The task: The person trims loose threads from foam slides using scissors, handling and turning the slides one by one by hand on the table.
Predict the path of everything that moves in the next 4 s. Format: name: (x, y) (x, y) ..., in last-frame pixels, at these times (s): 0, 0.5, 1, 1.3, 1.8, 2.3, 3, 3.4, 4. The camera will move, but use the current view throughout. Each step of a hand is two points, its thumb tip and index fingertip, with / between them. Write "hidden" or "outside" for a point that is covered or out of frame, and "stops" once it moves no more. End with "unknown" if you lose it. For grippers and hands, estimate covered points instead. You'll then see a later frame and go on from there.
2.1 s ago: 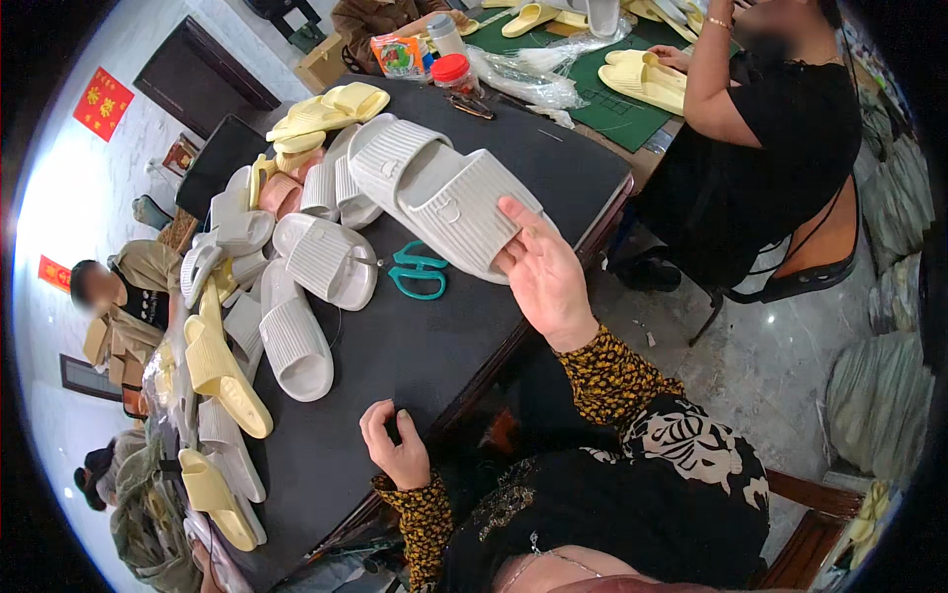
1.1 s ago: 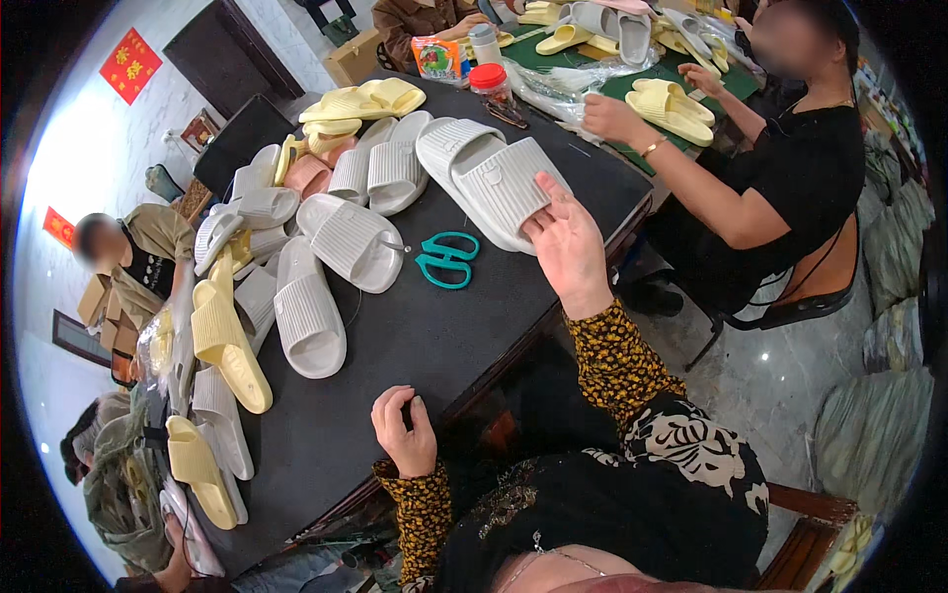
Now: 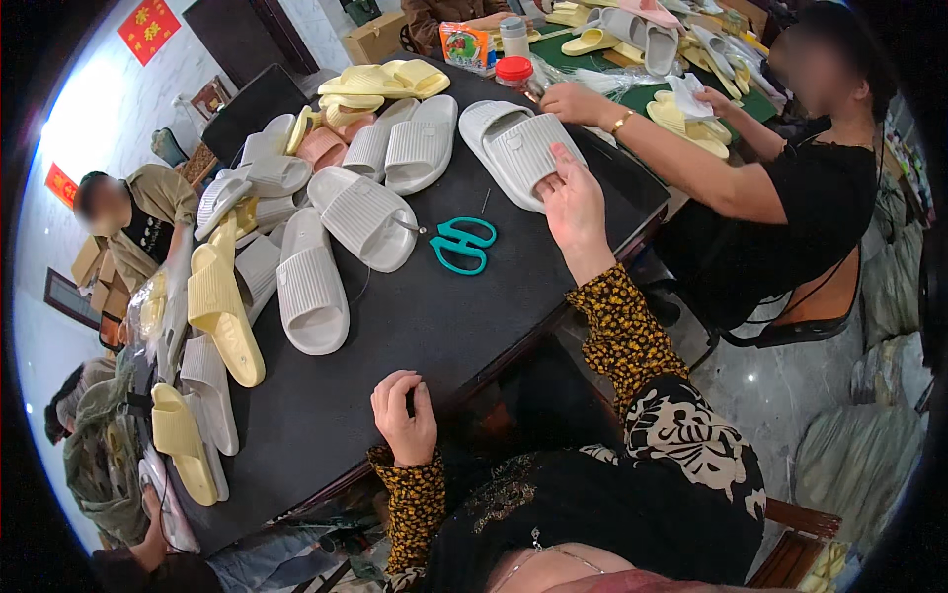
gray ribbed foam slide: (521, 153) (513, 143) (508, 140) (516, 130) stops
teal-handled scissors: (455, 243) (455, 243) (455, 243) (455, 243) (455, 243) (453, 241) (451, 155) (411, 172) (416, 205)
gray ribbed foam slide: (311, 283) (311, 283) (311, 283) (311, 283) (311, 283) (311, 283) (294, 271) (337, 270) (333, 288)
left hand: (420, 384)/(416, 380) (421, 389)/(417, 383) (423, 384)/(416, 379) (433, 385)/(428, 381) (409, 358)/(393, 346) (369, 312)/(347, 293) (338, 260)/(331, 258) (349, 249)/(324, 226) (346, 232)/(340, 214)
right hand: (564, 156)/(551, 143) (547, 147)/(537, 135) (551, 148)/(547, 138) (557, 131)/(551, 126) (483, 239)/(469, 209) (466, 239)/(444, 210) (461, 132)/(444, 140) (410, 142)/(377, 168) (405, 183)/(378, 193)

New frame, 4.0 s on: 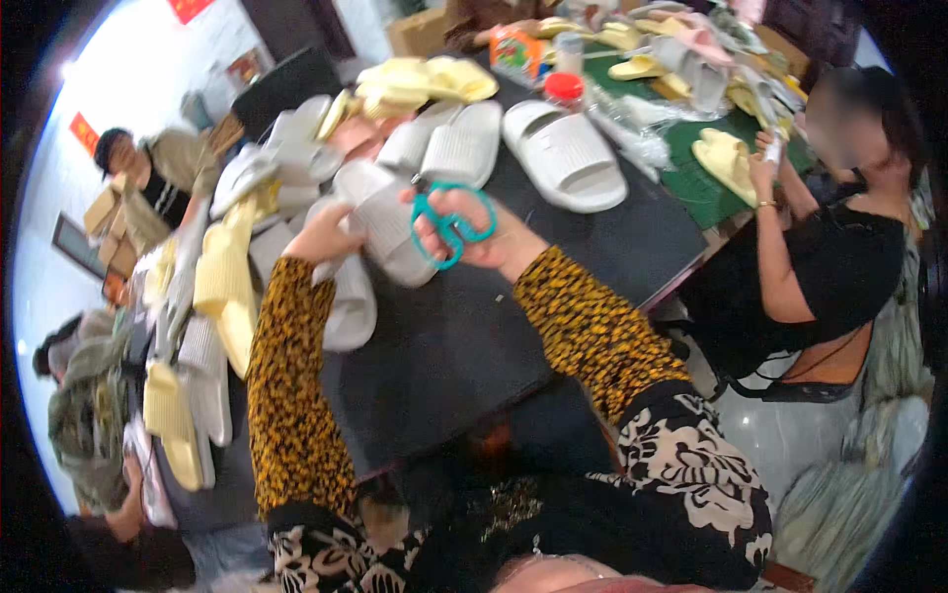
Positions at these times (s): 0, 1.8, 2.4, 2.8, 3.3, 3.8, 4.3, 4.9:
teal-handled scissors: (446, 218) (429, 236) (424, 232) (435, 225) (442, 226) (429, 252) (426, 248) (427, 238)
gray ribbed foam slide: (341, 289) (306, 323) (334, 274) (330, 283) (331, 291) (266, 284) (268, 273) (293, 270)
gray ribbed foam slide: (384, 221) (363, 357) (401, 325) (399, 325) (401, 326) (334, 301) (339, 296) (358, 299)
left hand: (362, 233)/(357, 212) (322, 356)/(299, 339) (356, 299)/(351, 296) (365, 312)/(358, 304) (369, 309)/(361, 309) (300, 301)/(293, 290) (304, 303)/(296, 287) (317, 312)/(318, 290)
right hand: (438, 193)/(404, 199) (413, 251)/(410, 225) (414, 250)/(418, 212) (419, 239)/(424, 202) (426, 233)/(428, 203) (430, 265)/(412, 231) (425, 259)/(411, 231) (422, 249)/(411, 213)

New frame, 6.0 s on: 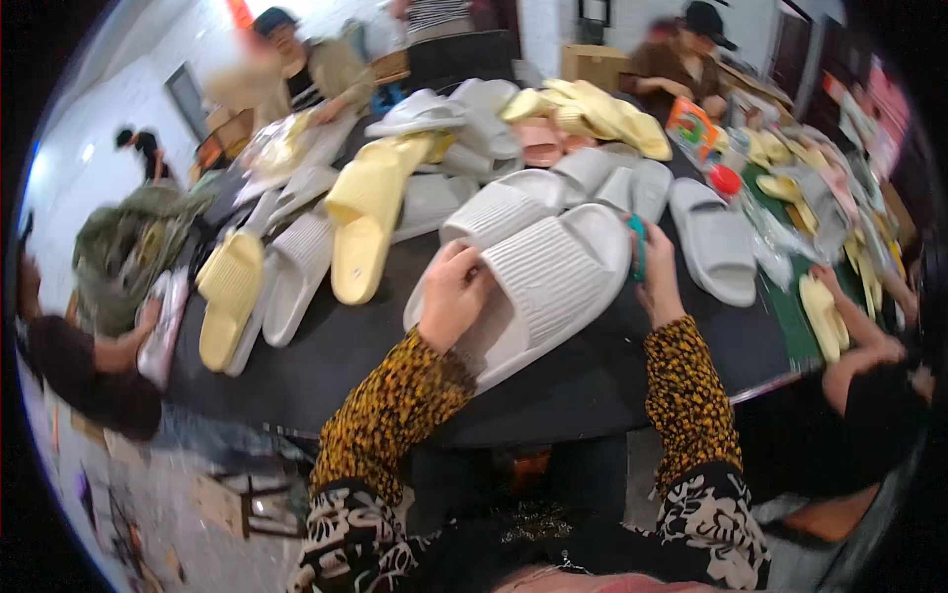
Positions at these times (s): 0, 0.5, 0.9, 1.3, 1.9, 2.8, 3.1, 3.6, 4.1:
teal-handled scissors: (637, 242) (655, 232) (655, 233) (651, 235) hidden hidden (586, 303) (593, 269) (602, 272)
gray ribbed foam slide: (489, 219) (476, 233) (488, 240) (493, 224) (595, 197) (670, 194) (664, 229) (663, 216) (663, 216)
gray ribbed foam slide: (545, 286) (552, 278) (562, 285) (558, 278) (654, 193) (747, 214) stops
left hand: (492, 270)/(491, 260) (513, 250)/(505, 247) (534, 266)/(523, 257) (520, 247)/(515, 245) (641, 146)/(627, 155) (700, 225)/(689, 225) (682, 211)/(675, 216) (472, 233)/(469, 221) (381, 216)/(374, 207)
right hand: (631, 228)/(631, 215) (644, 218)/(646, 206) (643, 220)/(647, 205) (637, 222)/(641, 212) (594, 247)/(586, 247) (582, 259)/(575, 262) (572, 271)/(563, 277) (578, 261)/(574, 258) (588, 266)/(582, 261)

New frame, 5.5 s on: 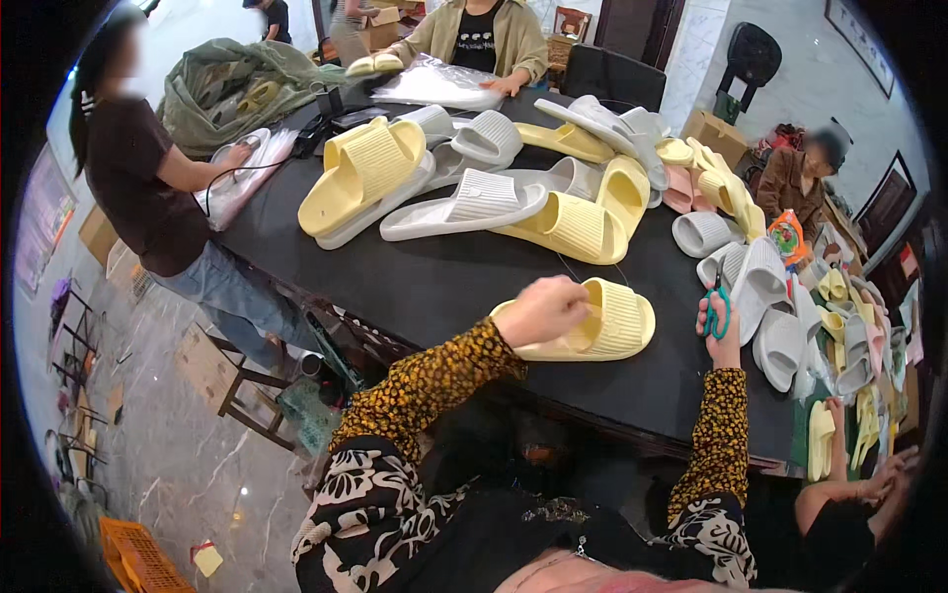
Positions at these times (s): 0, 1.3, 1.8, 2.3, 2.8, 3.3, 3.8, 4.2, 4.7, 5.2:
teal-handled scissors: (717, 305) (714, 311) (709, 310) (712, 308) (704, 308) (703, 309) (702, 306) (699, 311) stops
yellow ribbed foam slide: (585, 323) (574, 323) (574, 323) (574, 323) (587, 322) (621, 326) (602, 368) (567, 385) (554, 373) (583, 372)
yellow ribbed foam slide: (570, 228) (570, 228) (570, 228) (570, 228) (570, 228) (570, 228) (583, 284) (590, 313) (600, 326) (611, 310)
left hand: (583, 308)/(582, 300) (474, 208)/(462, 199) (480, 210)/(480, 199) (481, 208)/(472, 191) (576, 315)/(576, 284) (617, 288)/(609, 285) (594, 318)/(590, 312) (560, 343)/(563, 340) (564, 325)/(569, 321) (593, 330)/(590, 325)
right hand: (715, 293)/(709, 287) (709, 298)/(706, 290) (705, 298)/(701, 288) (706, 295)/(702, 286) (698, 299)/(695, 288) (696, 300)/(693, 287) (695, 299)/(691, 287) (691, 301)/(687, 291) stops

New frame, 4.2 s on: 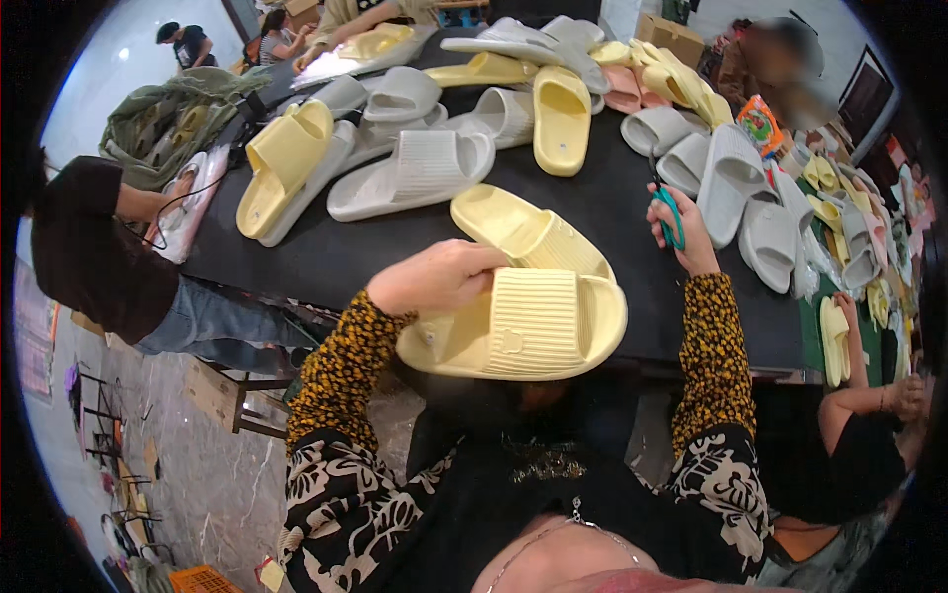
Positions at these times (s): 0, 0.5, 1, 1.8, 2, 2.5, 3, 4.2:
yellow ribbed foam slide: (514, 323) (501, 311) (538, 304) (569, 257) stops
yellow ribbed foam slide: (533, 237) (553, 249) (558, 229) (529, 182) (505, 212) stops
left hand: (495, 279)/(500, 274) (501, 257)/(507, 251) (539, 255)/(534, 250) (550, 208)/(542, 186) (575, 169)/(593, 109) outside unknown
right hand: (654, 202)/(649, 191) (655, 202)/(649, 189) (653, 209)/(648, 192) (658, 199)/(654, 185) (657, 199)/(652, 186) (661, 194)/(656, 182) (668, 204)/(664, 193) (673, 196)/(665, 187)

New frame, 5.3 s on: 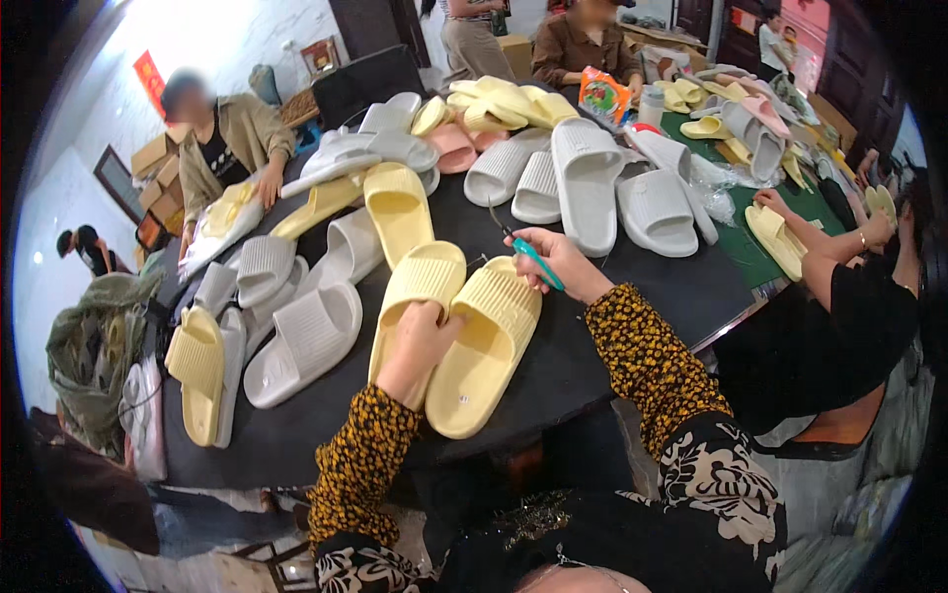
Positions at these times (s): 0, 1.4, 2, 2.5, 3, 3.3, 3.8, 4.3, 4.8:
teal-handled scissors: (530, 256) (500, 255) (509, 263) (523, 266) (524, 268) (522, 260) (517, 271) (517, 268) (527, 239)
yellow ribbed foam slide: (484, 344) (426, 319) (436, 317) (439, 322) (449, 332) (469, 350) (487, 369) (490, 368) (460, 337)
yellow ribbed foam slide: (415, 304) (357, 288) (363, 285) (360, 292) (375, 290) (400, 292) (419, 302) (423, 300) (388, 286)
left hand: (462, 321)/(442, 329) (388, 304)/(375, 319) (394, 301)/(381, 312) (403, 301)/(393, 304) (418, 308)/(406, 312) (435, 324)/(427, 320) (457, 339)/(452, 328) (461, 340)/(456, 327) (431, 312)/(414, 324)
right hand: (518, 263)/(509, 245) (485, 264)/(486, 234) (496, 284)/(492, 240) (514, 289)/(503, 251) (517, 289)/(505, 256) (511, 270)/(505, 244) (510, 281)/(499, 257) (510, 278)/(503, 255) (512, 248)/(513, 220)

